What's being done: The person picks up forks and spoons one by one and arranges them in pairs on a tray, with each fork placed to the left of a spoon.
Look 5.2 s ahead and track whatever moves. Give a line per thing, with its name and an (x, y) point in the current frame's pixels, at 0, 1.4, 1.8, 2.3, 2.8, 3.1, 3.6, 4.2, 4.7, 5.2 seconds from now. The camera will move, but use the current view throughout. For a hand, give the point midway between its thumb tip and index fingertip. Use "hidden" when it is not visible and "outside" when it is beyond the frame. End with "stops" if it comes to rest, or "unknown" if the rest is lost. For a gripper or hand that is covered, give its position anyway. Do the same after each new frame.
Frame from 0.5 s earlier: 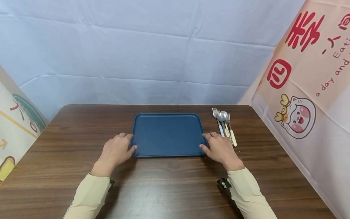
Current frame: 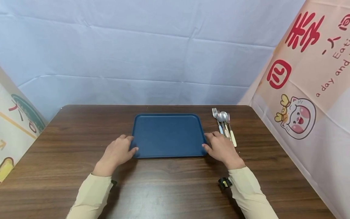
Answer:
left hand: (139, 143) (135, 150) stops
right hand: (208, 140) (223, 139) (222, 138) (224, 138) (223, 139) (223, 138) stops

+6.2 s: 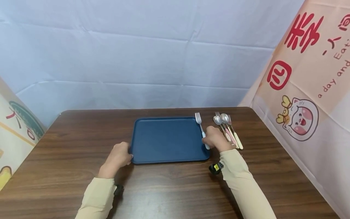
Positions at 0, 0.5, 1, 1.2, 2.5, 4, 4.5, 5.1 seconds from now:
fork with light blue handle: (202, 130) (193, 132) (181, 134) (178, 135) (158, 138) (148, 140) (146, 139) (144, 139)
right hand: (211, 140) (202, 142) (190, 145) (186, 145) (168, 148) (155, 151) (151, 151) (148, 150)

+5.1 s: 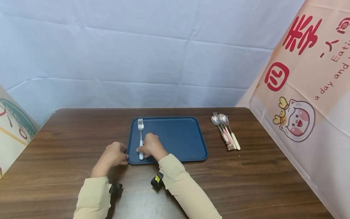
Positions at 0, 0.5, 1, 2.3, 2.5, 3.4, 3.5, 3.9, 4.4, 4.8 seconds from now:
right hand: (145, 149) (143, 150) (143, 150) (173, 146) (177, 145) (194, 141) (197, 140) (206, 141) (218, 142) (226, 142)

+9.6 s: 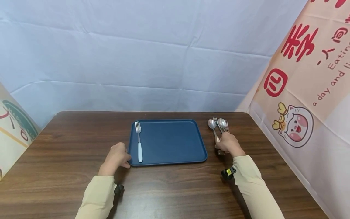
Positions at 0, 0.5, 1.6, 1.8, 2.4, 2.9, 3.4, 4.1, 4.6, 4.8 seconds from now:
spoon with bear handle: (217, 136) (206, 137) (185, 138) (181, 138) (172, 139) (166, 139) (162, 140) (155, 139) (151, 141) (151, 141)
right hand: (223, 145) (212, 146) (192, 146) (188, 147) (179, 148) (173, 149) (168, 150) (160, 148) (156, 149) (155, 150)

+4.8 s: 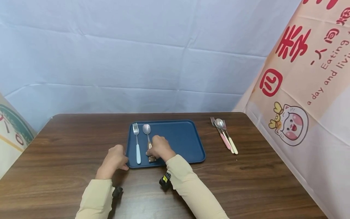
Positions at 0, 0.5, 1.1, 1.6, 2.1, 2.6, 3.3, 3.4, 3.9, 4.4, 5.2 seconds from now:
right hand: (154, 151) (154, 152) (153, 153) (156, 152) (157, 152) (159, 151) (170, 147) (172, 147) (182, 144) (193, 142) (213, 144)

